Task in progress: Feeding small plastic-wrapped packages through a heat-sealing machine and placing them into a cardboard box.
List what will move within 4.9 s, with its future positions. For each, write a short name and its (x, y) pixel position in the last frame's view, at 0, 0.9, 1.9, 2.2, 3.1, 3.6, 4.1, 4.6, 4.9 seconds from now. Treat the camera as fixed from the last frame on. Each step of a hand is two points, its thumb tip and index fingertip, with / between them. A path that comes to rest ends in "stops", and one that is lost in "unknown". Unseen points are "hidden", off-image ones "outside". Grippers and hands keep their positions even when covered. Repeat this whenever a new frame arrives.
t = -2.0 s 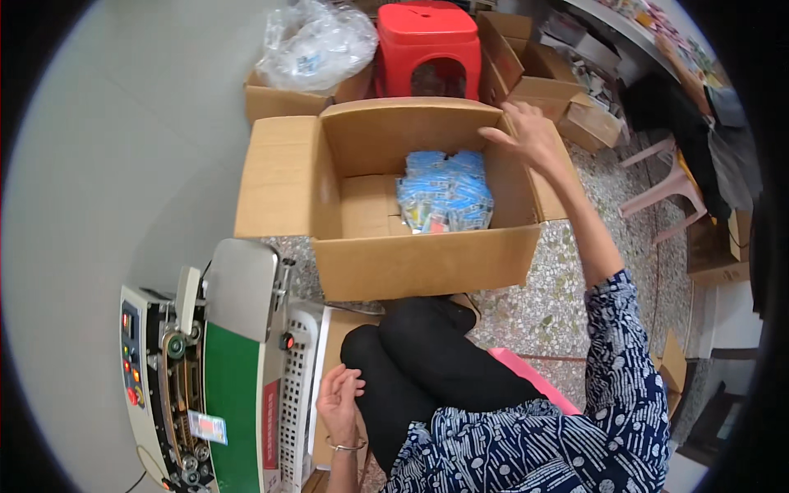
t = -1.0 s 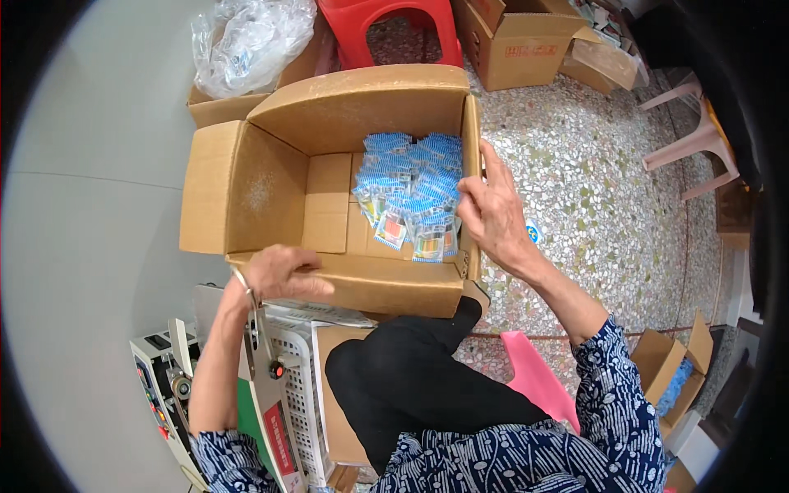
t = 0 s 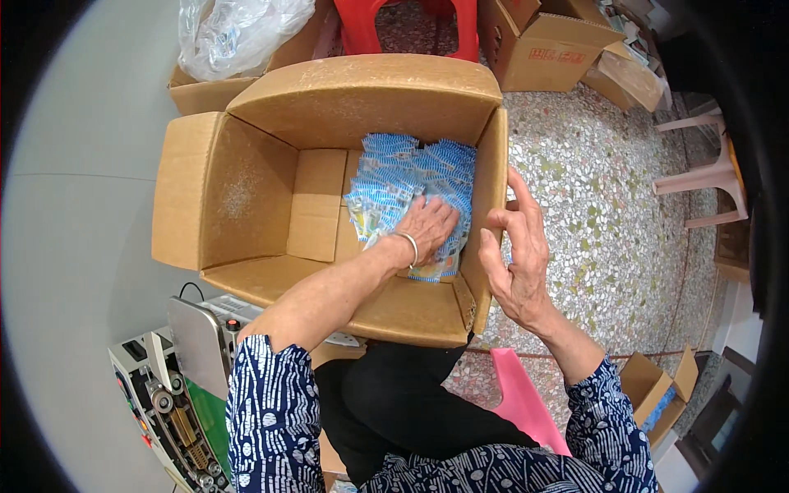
large open cardboard box: (355, 203) (350, 204) (342, 295) (345, 325) (304, 320) stops
stack of blue-edged packets: (432, 244) (430, 239) outside outside (387, 488) (391, 482) stops
blue-edged plastic packet: hidden hidden hidden hidden hidden hidden outside outside (164, 484)
left hand: (431, 256)/(453, 214) (432, 251)/(448, 225) outside outside outside outside outside outside outside
right hand: (493, 236)/(496, 221) (499, 235)/(500, 217) (479, 387)/(510, 353) (494, 442)/(555, 399) outside outside outside outside (167, 470)/(168, 461)

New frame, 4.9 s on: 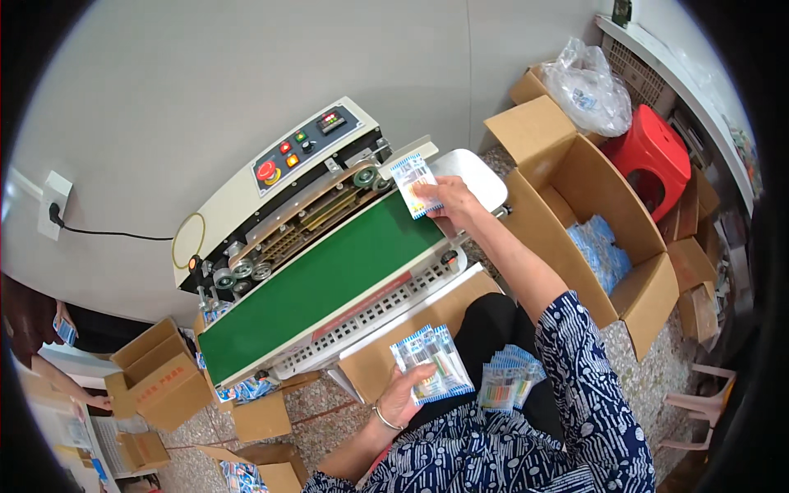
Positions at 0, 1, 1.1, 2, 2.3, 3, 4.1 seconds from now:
fanned bunch of blue-edged packets: (432, 364) (411, 293) (392, 280) (378, 271) (373, 281) (341, 335) (356, 287)
blue-edged plastic packet: (417, 185) (362, 212) (346, 224) (346, 224) (346, 224) hidden hidden
blue-edged plastic packet: hidden hidden hidden (397, 218) (399, 180) (214, 332) (214, 332)
left hand: (433, 369)/(438, 347) (407, 301)/(408, 282) (392, 284)/(391, 265) (380, 267)/(373, 251) (373, 281)/(366, 266) (342, 331)/(340, 309) (363, 279)/(356, 265)
right hand: (416, 187)/(416, 188) (371, 195)/(387, 201) (385, 191)/(400, 202) (414, 227)/(412, 234) (416, 188)/(415, 195) (354, 253)/(366, 258) (399, 259)/(401, 260)

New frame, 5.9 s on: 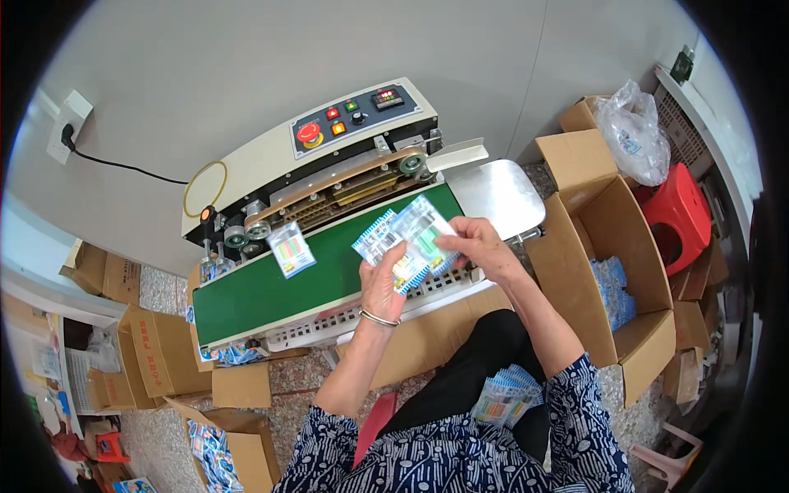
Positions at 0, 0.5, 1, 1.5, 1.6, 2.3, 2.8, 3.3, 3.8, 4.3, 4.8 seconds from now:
blue-edged plastic packet: (427, 234) (445, 177) (307, 238) (307, 238) (307, 238) (307, 238) (307, 238) hidden hidden hidden hidden
blue-edged plastic packet: hidden hidden hidden (429, 223) (434, 216) (415, 190) (285, 251) (285, 251) (285, 251) (285, 251) hidden
blue-edged plastic packet: hidden hidden hidden hidden hidden (402, 254) (422, 222) (447, 170) (409, 209) (404, 267) (404, 267)
left hand: (402, 245)/(394, 230) (395, 260)/(388, 248) (404, 236)/(404, 226) (410, 233)/(407, 220) (411, 232)/(406, 220) (396, 239)/(408, 236) (399, 210)/(420, 203) (407, 267)/(421, 259) (445, 294)/(453, 286) (530, 395)/(529, 365) (527, 413)/(528, 401)
right hand: (440, 239)/(440, 243) (452, 184)/(455, 190) (435, 210)/(442, 217) (441, 234)/(439, 240) (446, 227)/(443, 232) (418, 196)/(421, 204) (431, 229)/(426, 232) (448, 180)/(445, 183) (419, 211)/(428, 217) (601, 329)/(592, 330) (594, 380)/(585, 377)

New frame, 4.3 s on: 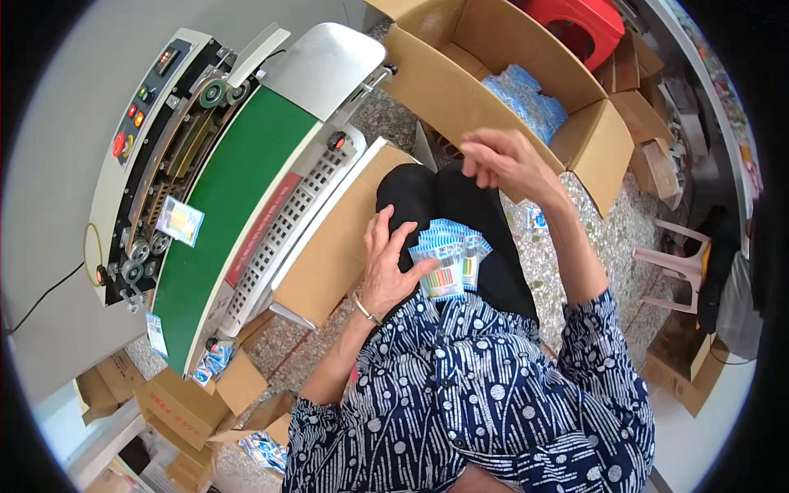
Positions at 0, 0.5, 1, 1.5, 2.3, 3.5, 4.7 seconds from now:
fanned bunch of blue-edged packets: hidden (447, 247) (442, 250) (422, 227) (288, 195) (250, 210) (236, 216)
blue-edged plastic packet: hidden hidden hidden (450, 204) (334, 154) (220, 141) (131, 288)
left hand: (436, 261)/(416, 228) (443, 284)/(434, 270) (427, 259)/(415, 232) (420, 237)/(407, 207) (301, 195)/(296, 177) (249, 217)/(242, 205) (243, 209)/(238, 200)
right hand: (469, 148)/(466, 154) (508, 214)/(498, 214) (472, 255)/(451, 230) (449, 234)/(433, 224) (332, 164)/(328, 167) (200, 144)/(215, 142) (215, 126)/(227, 128)

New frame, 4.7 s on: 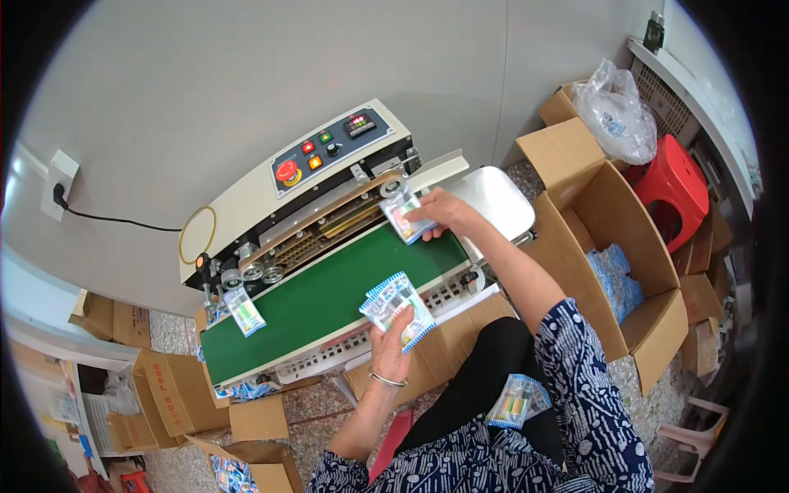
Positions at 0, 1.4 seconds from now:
blue-edged plastic packet: (408, 216) (236, 307)
left hand: (410, 311)/(403, 297) (407, 295)/(413, 283)
right hand: (406, 214)/(413, 220) (433, 195)/(431, 200)

